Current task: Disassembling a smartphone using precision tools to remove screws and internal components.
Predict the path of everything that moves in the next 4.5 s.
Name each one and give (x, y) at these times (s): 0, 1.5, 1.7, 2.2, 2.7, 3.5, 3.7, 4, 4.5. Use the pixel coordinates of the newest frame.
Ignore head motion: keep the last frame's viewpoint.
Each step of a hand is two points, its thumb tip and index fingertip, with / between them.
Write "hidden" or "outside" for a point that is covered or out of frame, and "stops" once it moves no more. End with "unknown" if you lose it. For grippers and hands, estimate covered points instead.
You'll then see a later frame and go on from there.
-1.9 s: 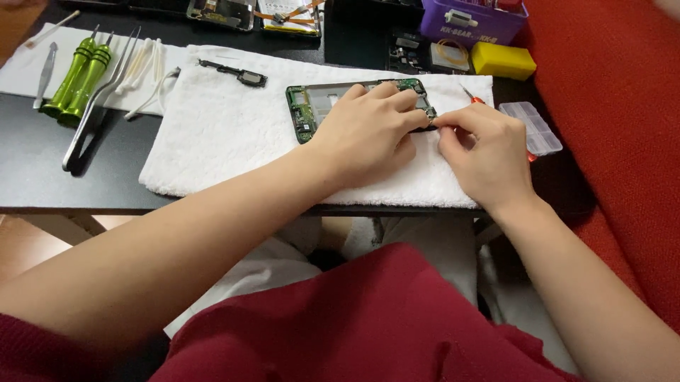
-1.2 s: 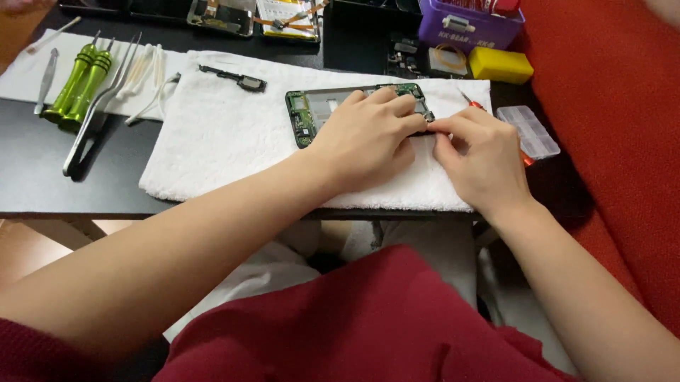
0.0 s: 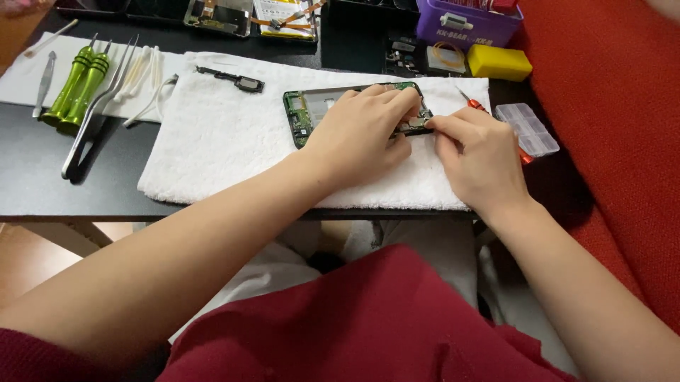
left hand: (396, 140)/(410, 121) (393, 136)/(398, 124) (394, 136)/(402, 122) (395, 139)/(409, 122) (397, 140)/(409, 122) (397, 138)/(409, 130) (398, 140)/(409, 133) (401, 141)/(411, 131) (407, 145)/(420, 132)
right hand: (443, 127)/(429, 128) (427, 129)/(434, 129) (427, 129)/(435, 129) (424, 134)/(428, 132) (424, 130)/(428, 132) (428, 133)/(427, 129) stops

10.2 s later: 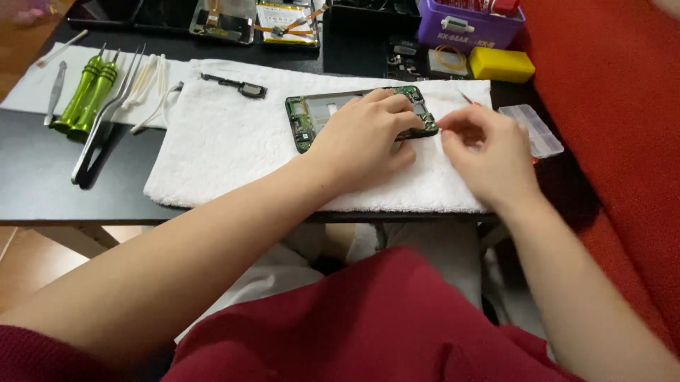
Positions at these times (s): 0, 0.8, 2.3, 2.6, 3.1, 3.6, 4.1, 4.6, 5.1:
left hand: (405, 145)/(417, 132) (399, 139)/(413, 129) (406, 144)/(419, 133) (404, 141)/(419, 133) (401, 103)/(421, 128) (420, 124)/(427, 132) (422, 115)/(422, 134) (422, 125)/(430, 111) (389, 115)/(421, 125)
right hand: (442, 136)/(439, 124) (444, 140)/(430, 130) (435, 129)/(436, 133) (451, 127)/(446, 117) (453, 129)/(448, 127) (453, 129)/(447, 124) (453, 129)/(447, 124) (438, 130)/(438, 125) (439, 133)/(436, 127)

